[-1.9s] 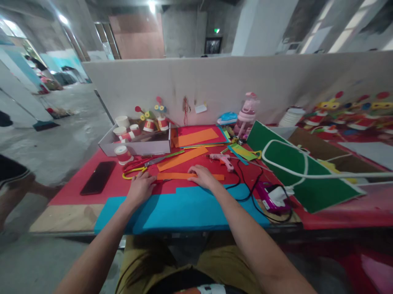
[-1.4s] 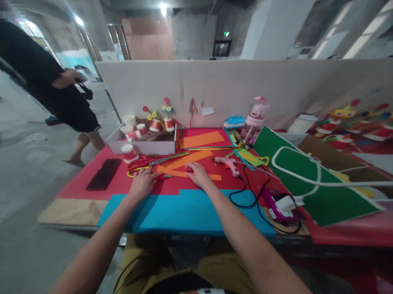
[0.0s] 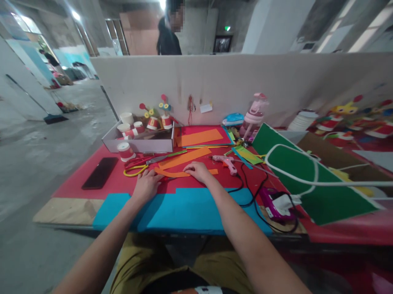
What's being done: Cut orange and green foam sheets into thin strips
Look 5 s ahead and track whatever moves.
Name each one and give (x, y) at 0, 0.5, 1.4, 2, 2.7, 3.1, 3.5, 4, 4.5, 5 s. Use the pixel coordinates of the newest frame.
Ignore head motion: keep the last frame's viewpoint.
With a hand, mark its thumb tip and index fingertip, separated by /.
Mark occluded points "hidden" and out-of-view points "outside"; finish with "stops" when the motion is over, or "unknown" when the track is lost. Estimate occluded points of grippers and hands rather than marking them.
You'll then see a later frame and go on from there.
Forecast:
long orange foam strip: (184, 174) (183, 175) (182, 176) (183, 176) (184, 176) (187, 176) (188, 176) (186, 174) (184, 175) (177, 169)
small red-handled scissors: (161, 178) (161, 176) (163, 175) (164, 176) (169, 176) (173, 177) (174, 178) (179, 178) (181, 179) (177, 174)
left hand: (159, 180)/(164, 175) (155, 179)/(160, 173) (156, 176)/(164, 171) (157, 176)/(166, 172) (163, 177)/(172, 174) (167, 178)/(175, 174) (167, 179)/(176, 175) (169, 179)/(180, 176) (173, 181)/(184, 177) (168, 177)/(179, 172)
right hand: (186, 171)/(183, 171) (186, 175)/(186, 173) (184, 173)/(178, 171) (187, 175)/(180, 174) (188, 174)/(181, 174) (190, 171)/(184, 170) (203, 182)/(196, 177) (203, 180)/(196, 177) (202, 179)/(195, 177) (191, 174)/(185, 172)

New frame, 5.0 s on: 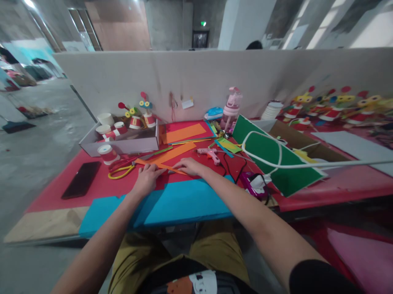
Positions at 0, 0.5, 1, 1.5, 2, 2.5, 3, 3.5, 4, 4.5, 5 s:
small red-handled scissors: (165, 171) (162, 172) (163, 173) (167, 173) (169, 174) (170, 175) (173, 175) (155, 151) (161, 148) stops
left hand: (156, 175)/(166, 169) (153, 175)/(164, 169) (153, 175)/(164, 171) (157, 176)/(168, 172) (160, 177)/(170, 172) (161, 178)/(172, 172) (165, 179)/(175, 173) (151, 154)/(155, 146) (158, 152)/(160, 149) (157, 168)/(162, 165) (159, 163)/(161, 166)
right hand: (179, 169)/(173, 168) (187, 171)/(180, 169) (185, 172)/(178, 169) (184, 171)/(178, 169) (185, 170)/(178, 169) (185, 170)/(179, 170) (185, 171)/(179, 170) (174, 153)/(172, 153) (177, 151)/(179, 158) (173, 155)/(176, 161) (168, 159)/(169, 160)

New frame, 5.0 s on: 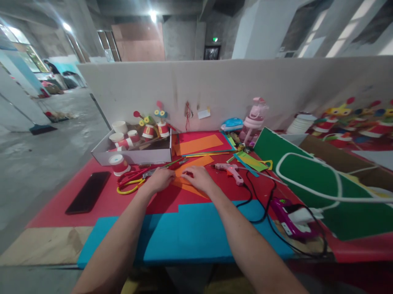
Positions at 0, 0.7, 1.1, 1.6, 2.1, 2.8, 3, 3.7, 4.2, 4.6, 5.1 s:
long orange foam strip: (182, 185) (206, 151) (189, 161) (183, 168) (182, 189) (182, 192) (181, 191) (182, 191) (183, 191) (183, 191) (187, 189)
long orange foam strip: hidden (189, 188) (186, 173) stops
left hand: (171, 178)/(174, 181) (179, 187)/(180, 185) (174, 168)/(177, 169) (173, 170)/(175, 165) (171, 194)/(174, 190) (174, 196)/(175, 195) (173, 194)/(174, 195) (173, 190)/(171, 193) (172, 190)/(170, 193) (172, 189)/(170, 193) (178, 190)/(182, 190)
right hand: (182, 174)/(183, 175) (211, 151)/(209, 157) (196, 163)/(194, 163) (189, 169)/(184, 168) (188, 192)/(184, 189) (189, 193)/(188, 195) (189, 192)/(187, 193) (189, 189)/(193, 191) stops

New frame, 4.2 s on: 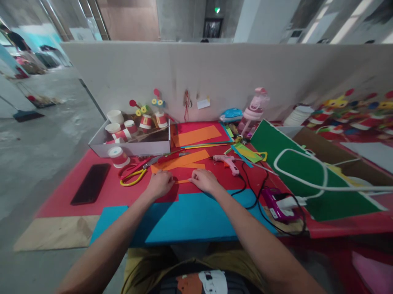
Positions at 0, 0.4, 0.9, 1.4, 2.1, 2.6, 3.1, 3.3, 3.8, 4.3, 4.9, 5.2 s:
left hand: (172, 180)/(170, 184) (173, 180)/(171, 184) (178, 181)/(182, 181) (179, 180)/(180, 182) (178, 180)/(178, 183) (179, 182)/(188, 182) (179, 182)/(189, 180) (180, 182)/(191, 180) stops
right hand: (189, 179)/(193, 180) (189, 179)/(193, 181) (189, 179)/(193, 180) (189, 180)/(193, 181) (188, 179)/(193, 181) (200, 177)/(202, 179) (204, 176)/(205, 178) (203, 175)/(206, 178) (206, 175)/(208, 178) (210, 174)/(212, 177) (200, 179)/(200, 170) (189, 200)/(193, 179)

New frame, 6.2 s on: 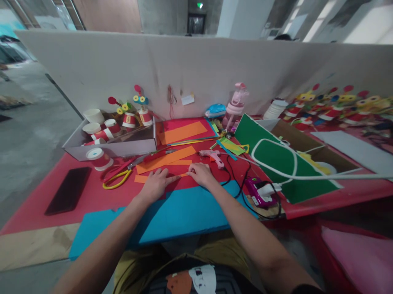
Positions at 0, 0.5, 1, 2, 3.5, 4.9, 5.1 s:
long orange foam strip: (174, 177) (174, 177) (173, 176) (168, 177) (166, 186) stops
left hand: (166, 180)/(180, 175) (167, 180)/(181, 174) (167, 179)/(182, 174) (152, 178)/(155, 178) (145, 188)/(142, 192) stops
right hand: (187, 173)/(189, 173) (187, 172)/(189, 173) (193, 170)/(194, 170) (175, 190)/(178, 171) (166, 184)/(171, 185) (169, 183)/(167, 185) (170, 188)/(166, 189)

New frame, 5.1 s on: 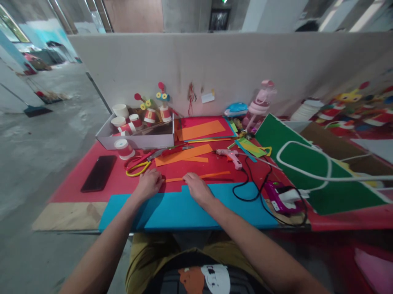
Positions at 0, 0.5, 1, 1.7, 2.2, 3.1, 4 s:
long orange foam strip: (182, 179) (184, 177) (184, 177) (184, 178) (196, 151) (192, 144) (188, 150)
left hand: (162, 178)/(159, 182) (162, 178)/(159, 182) (166, 179)/(163, 172) (162, 188)/(162, 182) (176, 163)/(178, 162) (188, 157)/(186, 161) (187, 158)/(185, 167)
right hand: (186, 181)/(181, 182) (173, 199)/(172, 178) (173, 200)/(171, 180) (177, 196)/(175, 179) (187, 157)/(184, 164) (190, 144)/(183, 147) (190, 145)/(185, 148)

